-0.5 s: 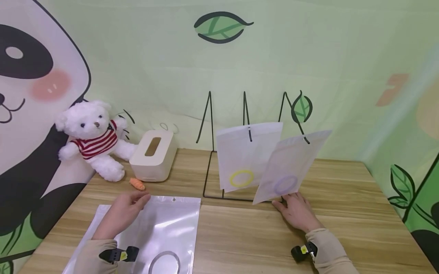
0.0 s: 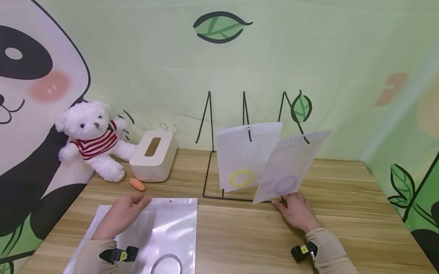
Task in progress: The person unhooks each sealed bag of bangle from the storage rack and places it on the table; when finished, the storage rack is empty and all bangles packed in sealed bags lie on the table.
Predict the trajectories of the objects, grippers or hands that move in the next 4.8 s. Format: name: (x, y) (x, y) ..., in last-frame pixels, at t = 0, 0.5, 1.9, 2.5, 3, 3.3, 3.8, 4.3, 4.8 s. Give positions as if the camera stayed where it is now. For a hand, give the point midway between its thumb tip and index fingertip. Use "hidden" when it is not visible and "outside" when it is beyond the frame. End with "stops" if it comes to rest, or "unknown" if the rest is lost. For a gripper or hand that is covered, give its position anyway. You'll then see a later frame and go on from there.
sealed bag with gray bangle: (165, 240) (151, 225) stops
left hand: (153, 192) (158, 182) (209, 153) (217, 151) (216, 149) (218, 148) (221, 150) stops

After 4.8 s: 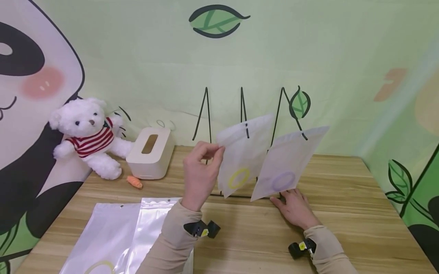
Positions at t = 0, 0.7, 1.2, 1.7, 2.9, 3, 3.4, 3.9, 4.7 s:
sealed bag with yellow bangle: (242, 156) (240, 162) (241, 165) (238, 171) (226, 196) (226, 196) (225, 194) (224, 210) (227, 229)
left hand: (221, 147) (219, 149) (218, 152) (217, 154) (200, 169) (199, 169) (195, 169) (197, 174) (203, 187)

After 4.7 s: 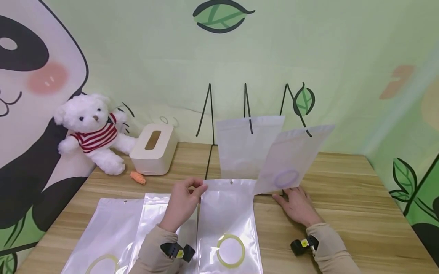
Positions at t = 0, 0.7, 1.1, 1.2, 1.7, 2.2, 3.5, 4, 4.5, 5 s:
sealed bag with yellow bangle: (229, 225) (228, 231) (228, 233) stops
left hand: (206, 183) (204, 189) (205, 190) (205, 190) (205, 190) (203, 188) (205, 170) (208, 174) stops

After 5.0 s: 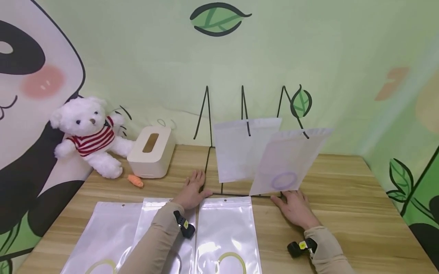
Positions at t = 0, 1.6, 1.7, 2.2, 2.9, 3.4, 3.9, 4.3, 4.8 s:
right hand: (268, 186) (280, 194) (279, 197) (301, 185) (336, 154) (319, 155) (313, 158) (310, 159) (310, 160)

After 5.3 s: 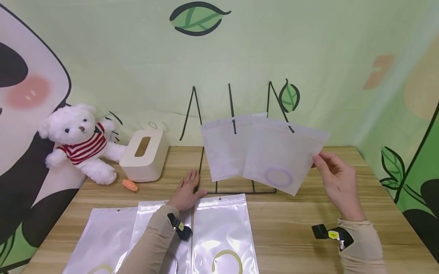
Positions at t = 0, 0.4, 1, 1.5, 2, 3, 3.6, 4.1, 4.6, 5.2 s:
sealed bag with purple bangle: (283, 156) (284, 157) (289, 159) (292, 162) (297, 166) (301, 170) (304, 171) (303, 172) (298, 179) (295, 181)
right hand: (303, 155) (303, 156) (307, 156) (309, 157) (313, 159) (314, 161) (316, 161) (315, 164) (315, 165) (306, 166)

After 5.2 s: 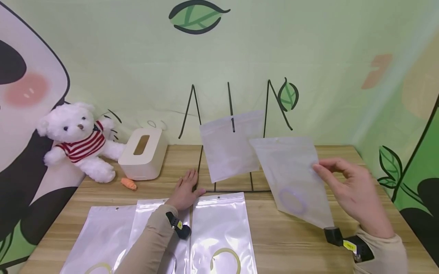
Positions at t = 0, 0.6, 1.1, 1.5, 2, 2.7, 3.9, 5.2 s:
sealed bag with purple bangle: (293, 180) (294, 180) (298, 179) (299, 188) (292, 202) (288, 218) (282, 230) (279, 230)
right hand: (305, 165) (304, 165) (307, 162) (307, 166) (299, 181) (297, 188) (291, 184) (267, 165)

